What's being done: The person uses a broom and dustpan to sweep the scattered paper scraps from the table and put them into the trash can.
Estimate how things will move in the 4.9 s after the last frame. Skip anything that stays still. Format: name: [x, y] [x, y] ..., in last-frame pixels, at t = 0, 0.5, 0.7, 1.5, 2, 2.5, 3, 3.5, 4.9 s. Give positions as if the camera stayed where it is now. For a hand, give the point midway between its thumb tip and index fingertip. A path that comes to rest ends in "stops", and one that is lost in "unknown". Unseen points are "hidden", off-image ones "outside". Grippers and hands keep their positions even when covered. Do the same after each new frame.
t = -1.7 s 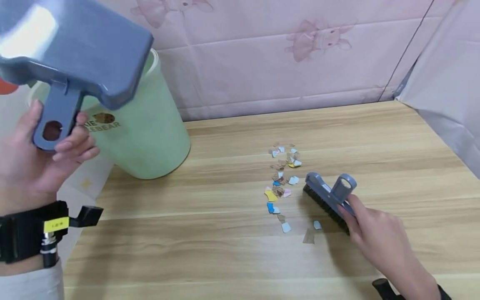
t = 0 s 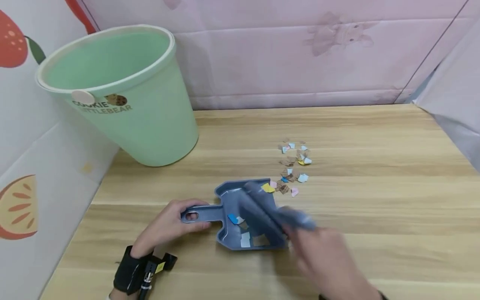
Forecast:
blue-gray plastic dustpan: [241, 216] [243, 211] [242, 212] [239, 189] [230, 140] [177, 81] [95, 51] [81, 41] [150, 56]
blue-gray hand broom: [271, 213] [312, 192] [276, 210] [331, 189] [333, 191] [331, 193] [325, 192] [320, 193] [320, 194]
pile of colorful paper scraps: [285, 183] [285, 180] [276, 176] [241, 190] [230, 146] [181, 84] [290, 156] stops
left hand: [207, 216] [206, 214] [207, 214] [197, 198] [183, 161] [132, 117] [89, 99] [92, 96] [150, 112]
right hand: [282, 219] [322, 208] [298, 221] [341, 199] [342, 200] [339, 202] [335, 203] [333, 202] [331, 203]

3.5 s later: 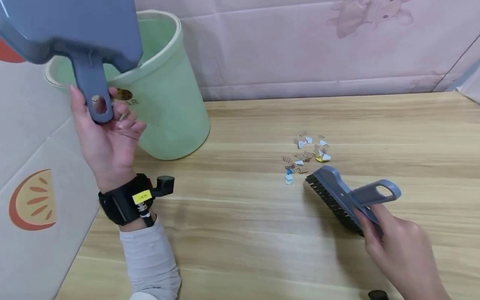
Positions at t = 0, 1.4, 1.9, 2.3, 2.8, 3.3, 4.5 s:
blue-gray plastic dustpan: [77, 32] [148, 46] [238, 98] [244, 164] [252, 182] [256, 183] [261, 186]
blue-gray hand broom: [341, 198] [341, 199] [345, 198] [358, 183] [313, 171] [328, 158] [303, 159]
pile of colorful paper scraps: [306, 155] [306, 155] [306, 155] [306, 155] [308, 156] [284, 174] [254, 189]
left hand: [92, 92] [151, 111] [184, 127] [195, 168] [211, 186] [213, 189] [217, 197]
right hand: [355, 210] [353, 211] [360, 211] [368, 194] [324, 186] [333, 165] [312, 171]

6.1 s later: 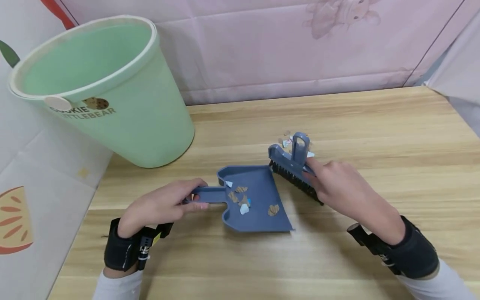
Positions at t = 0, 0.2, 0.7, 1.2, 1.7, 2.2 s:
blue-gray plastic dustpan: [251, 198] [242, 188] [250, 200] [254, 197] [250, 187] hidden
blue-gray hand broom: [294, 168] [301, 165] [307, 157] [291, 181] [326, 156] hidden
pile of colorful paper scraps: [244, 199] [236, 189] [239, 196] [247, 193] [242, 185] hidden
right hand: [301, 175] [307, 171] [317, 167] [303, 181] [336, 163] unknown

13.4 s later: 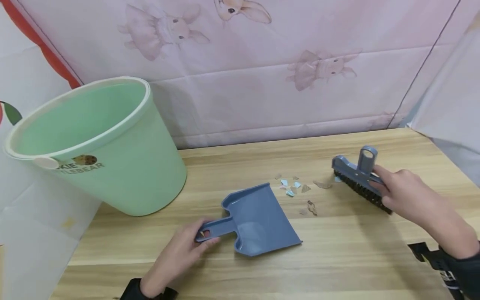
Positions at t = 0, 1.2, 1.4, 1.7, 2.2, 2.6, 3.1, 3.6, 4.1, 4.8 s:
blue-gray plastic dustpan: [257, 221] [261, 228] [266, 227] [263, 227] [253, 224] [250, 231] [243, 229] [248, 226] [244, 219] hidden
blue-gray hand broom: [360, 181] [300, 233] [316, 208] [324, 191] [296, 228] [316, 188] [303, 191] [285, 229] [307, 196] hidden
pile of colorful paper scraps: [299, 189] [299, 189] [299, 189] [299, 189] [268, 196] [271, 206] [271, 206] [252, 235] [243, 224] hidden
left hand: [214, 234] [228, 252] [224, 249] [219, 245] [214, 244] [204, 239] [197, 240] [208, 247] [201, 235] unknown
right hand: [368, 180] [307, 225] [322, 207] [331, 199] [311, 229] [325, 196] [317, 199] [297, 226] [317, 201] unknown

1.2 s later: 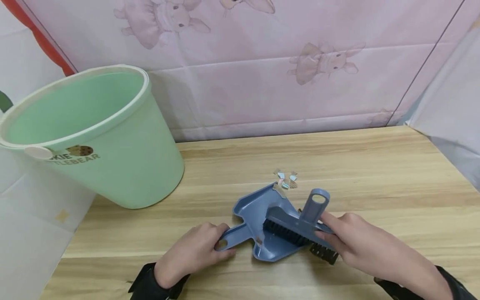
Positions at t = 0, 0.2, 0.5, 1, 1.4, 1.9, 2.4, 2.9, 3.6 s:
blue-gray plastic dustpan: [261, 223] [266, 222] [263, 222] [253, 219] [251, 226] [243, 224] [248, 221] [244, 214] hidden
blue-gray hand broom: [301, 228] [318, 204] [325, 186] [297, 224] [317, 184] [304, 187] [286, 224] [310, 192] hidden
pile of colorful paper scraps: [284, 182] [284, 182] [284, 182] [268, 191] [271, 201] [271, 201] [253, 230] [243, 219] hidden
left hand: [227, 247] [224, 243] [219, 240] [213, 239] [204, 234] [196, 235] [207, 242] [201, 230] unknown
right hand: [308, 221] [324, 203] [332, 195] [312, 225] [327, 192] [317, 195] [298, 222] [319, 196] unknown

